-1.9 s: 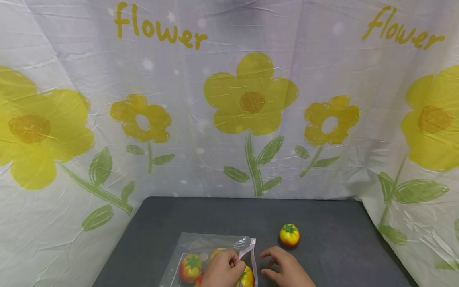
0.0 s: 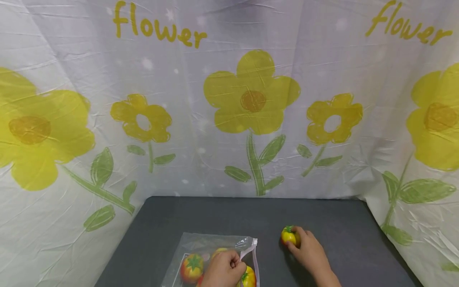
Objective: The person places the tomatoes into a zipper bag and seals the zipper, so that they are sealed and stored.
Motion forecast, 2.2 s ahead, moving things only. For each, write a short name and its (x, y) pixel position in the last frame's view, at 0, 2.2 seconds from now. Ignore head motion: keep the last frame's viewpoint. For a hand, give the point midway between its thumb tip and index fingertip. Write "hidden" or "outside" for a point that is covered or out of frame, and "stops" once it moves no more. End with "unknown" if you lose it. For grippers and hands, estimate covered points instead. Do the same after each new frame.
yellow-red tomato: (290, 237) (257, 279)
right hand: (285, 235) (256, 279)

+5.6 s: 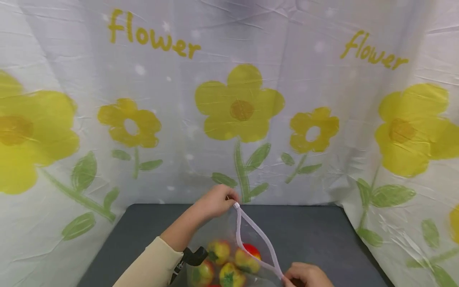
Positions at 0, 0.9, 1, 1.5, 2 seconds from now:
clear zipper bag: (229, 254) (245, 236) (245, 236) (243, 239) (241, 239)
yellow-red tomato: (248, 257) (252, 234) (245, 237) (233, 244) (229, 245)
left hand: (233, 203) (199, 211) (198, 213) (200, 213) (192, 217)

